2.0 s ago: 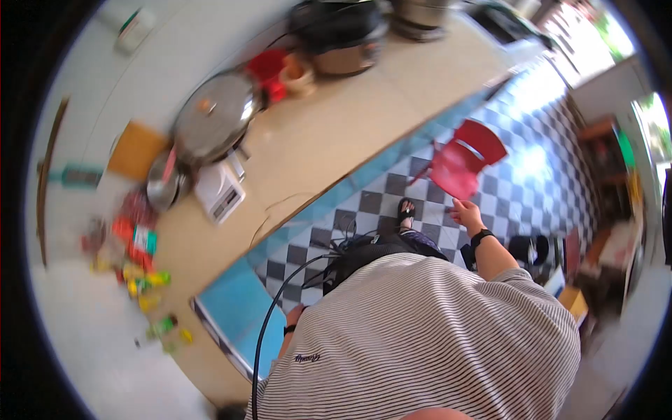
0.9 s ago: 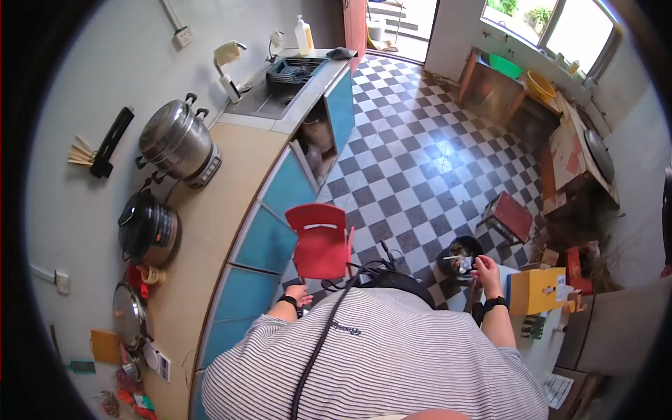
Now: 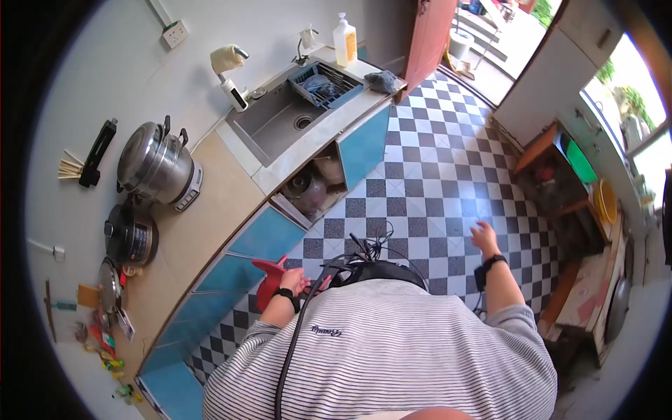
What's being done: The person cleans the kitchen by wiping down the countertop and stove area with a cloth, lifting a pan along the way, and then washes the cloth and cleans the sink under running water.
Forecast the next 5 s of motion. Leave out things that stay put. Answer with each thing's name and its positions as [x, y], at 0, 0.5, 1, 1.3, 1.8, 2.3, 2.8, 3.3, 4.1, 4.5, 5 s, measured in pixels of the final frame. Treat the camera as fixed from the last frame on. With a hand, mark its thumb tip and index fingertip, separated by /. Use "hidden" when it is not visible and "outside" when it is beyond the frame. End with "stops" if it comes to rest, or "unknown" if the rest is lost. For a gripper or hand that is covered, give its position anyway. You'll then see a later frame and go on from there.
gray cleaning cloth: [381, 81] [381, 81] [375, 76] [358, 69] [380, 91] [370, 80] [369, 81] [345, 61] [332, 54] [371, 76] [345, 71]
white pump soap bottle with orange label: [344, 42] [344, 42] [344, 42] [344, 42] [344, 42] [344, 42] [344, 42] [343, 36] [411, 70] [413, 73] [431, 78]
left hand: [303, 268]/[304, 267] [274, 216]/[276, 218] [335, 250]/[332, 255] [400, 235]/[402, 237] [419, 183]/[414, 189] [405, 127]/[399, 134] [349, 10]/[339, 5] [347, 10]/[340, 10] [412, 41]/[409, 42] [416, 43]/[415, 45] [432, 50]/[432, 51]
right hand: [470, 225]/[474, 219] [398, 108]/[399, 93] [382, 82]/[371, 75] [364, 72]/[353, 69] [398, 94]/[386, 93] [385, 75]/[378, 80] [383, 73]/[378, 77] [356, 56]/[352, 61] [340, 54]/[333, 51] [381, 69]/[374, 70] [351, 66]/[343, 67]

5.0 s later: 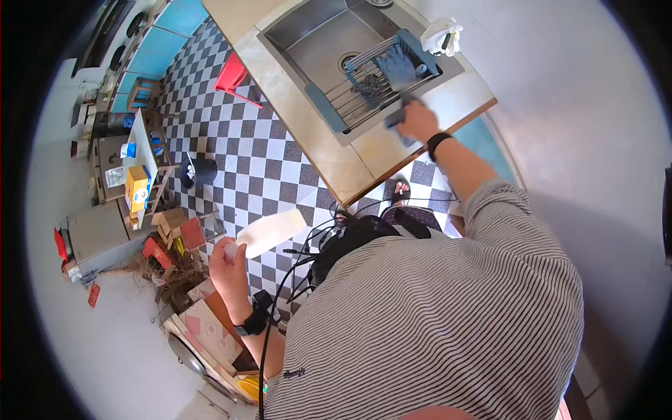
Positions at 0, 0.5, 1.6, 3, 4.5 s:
gray cleaning cloth: [402, 115] [450, 79] [453, 60] [451, 109] [476, 162]
white pump soap bottle with orange label: [269, 232] [275, 220] [283, 217] [282, 201] [439, 97]
left hand: [242, 243]/[231, 238] [248, 245]/[239, 239] [255, 234]/[245, 226] [255, 215]/[245, 201] [453, 79]/[461, 56]
right hand: [402, 123]/[409, 111] [444, 84]/[450, 70] [455, 59]/[455, 51] [453, 122]/[445, 111] [484, 170]/[479, 151]

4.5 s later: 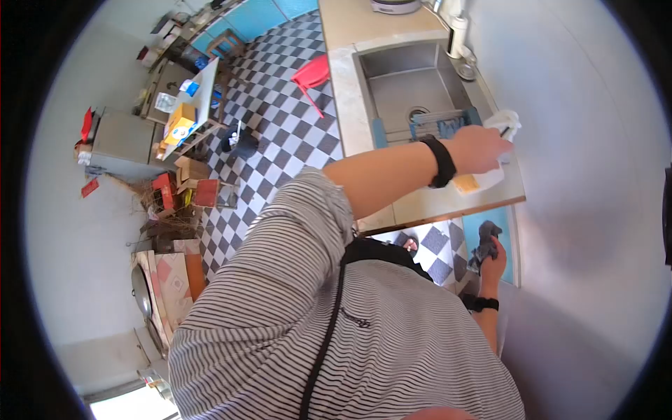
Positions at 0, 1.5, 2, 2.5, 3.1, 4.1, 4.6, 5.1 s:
gray cleaning cloth: [486, 243] [351, 169] [348, 77] [339, 44] [339, 39] [421, 31] [366, 17] [332, 11]
left hand: [495, 165]/[508, 149] [226, 231]/[229, 230] [231, 177]/[232, 175] [230, 165]/[231, 162] [230, 106]/[226, 109] [250, 54]/[251, 58] [239, 66]/[241, 71] [233, 80]/[235, 84]
right hand: [490, 252]/[492, 235] [345, 174]/[359, 160] [341, 79]/[355, 72] [335, 49]/[331, 45] [329, 48]/[329, 39] [409, 36]/[421, 29] [354, 15]/[367, 11] [321, 19]/[324, 11]

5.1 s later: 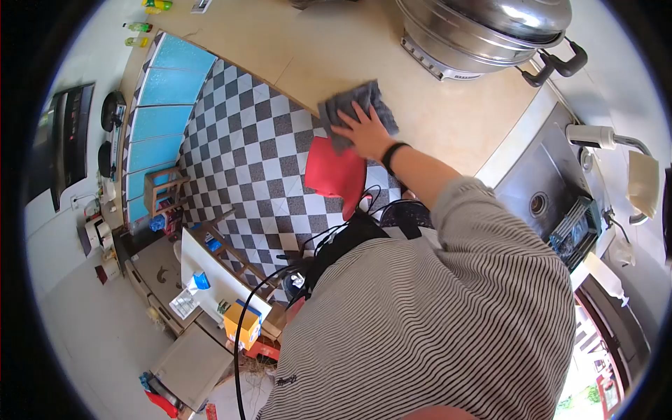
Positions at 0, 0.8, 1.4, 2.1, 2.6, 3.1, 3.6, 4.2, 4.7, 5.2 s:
gray cleaning cloth: [356, 113] [405, 97] [354, 103] [365, 131] [349, 75] [231, 52] [255, 48] outside [221, 1] [249, 8]
left hand: [301, 300]/[303, 296] [315, 302]/[312, 299] [314, 311]/[314, 310] [267, 306]/[267, 304] [228, 270]/[233, 270] [174, 204]/[177, 203] [156, 140]/[158, 137] [151, 132]/[153, 130] [157, 124]/[157, 124] [160, 122]/[161, 118]
right hand: [354, 143]/[340, 121] [394, 109]/[390, 91] [343, 129]/[330, 104] [360, 132]/[366, 116] [340, 75]/[354, 70] [217, 61]/[223, 49] [246, 51]/[259, 40] outside [213, 14]/[214, 6] [236, 20]/[248, 4]

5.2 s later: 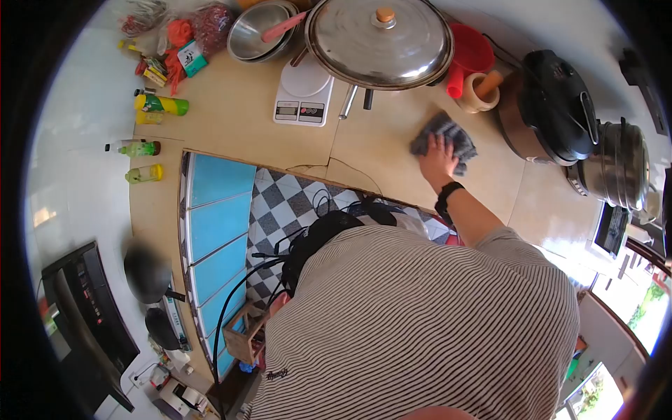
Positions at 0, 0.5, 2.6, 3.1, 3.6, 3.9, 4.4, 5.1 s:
gray cleaning cloth: [444, 141] [369, 120] [292, 156] [187, 143] [241, 149] [195, 141] [212, 108] [171, 180]
left hand: [293, 296]/[284, 289] [291, 299]/[283, 291] [262, 308]/[263, 304] [238, 299]/[241, 298] [215, 278]/[219, 278] [224, 286]/[228, 285] [206, 284]/[210, 281] [208, 280]/[212, 278]
right hand: [423, 154]/[433, 131] [363, 140]/[354, 123] [287, 164]/[289, 148] [190, 150]/[186, 146] [248, 157]/[239, 152] [200, 147]/[192, 146] [209, 115]/[207, 104] [174, 182]/[172, 181]

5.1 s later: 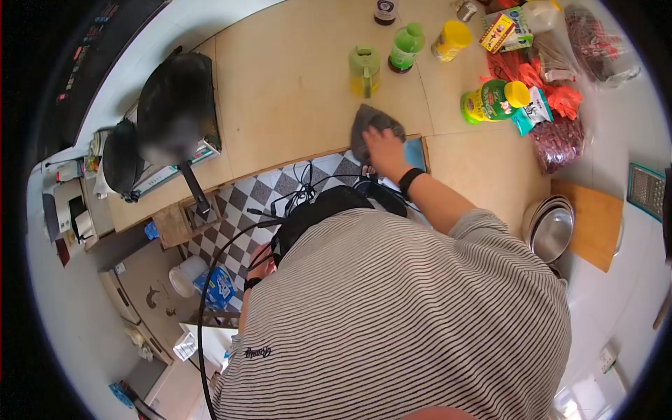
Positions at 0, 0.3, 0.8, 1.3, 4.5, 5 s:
gray cleaning cloth: [375, 130] [433, 117] [297, 150] [304, 86] [240, 153] [224, 45]
left hand: [268, 242]/[273, 243] [269, 257]/[273, 258] [235, 268]/[240, 267] [260, 292]/[262, 289] unknown
right hand: [376, 141]/[373, 129] [426, 127]/[427, 114] [302, 161]/[293, 151] [306, 99]/[295, 83] [256, 156]/[240, 158] [225, 55]/[217, 51]

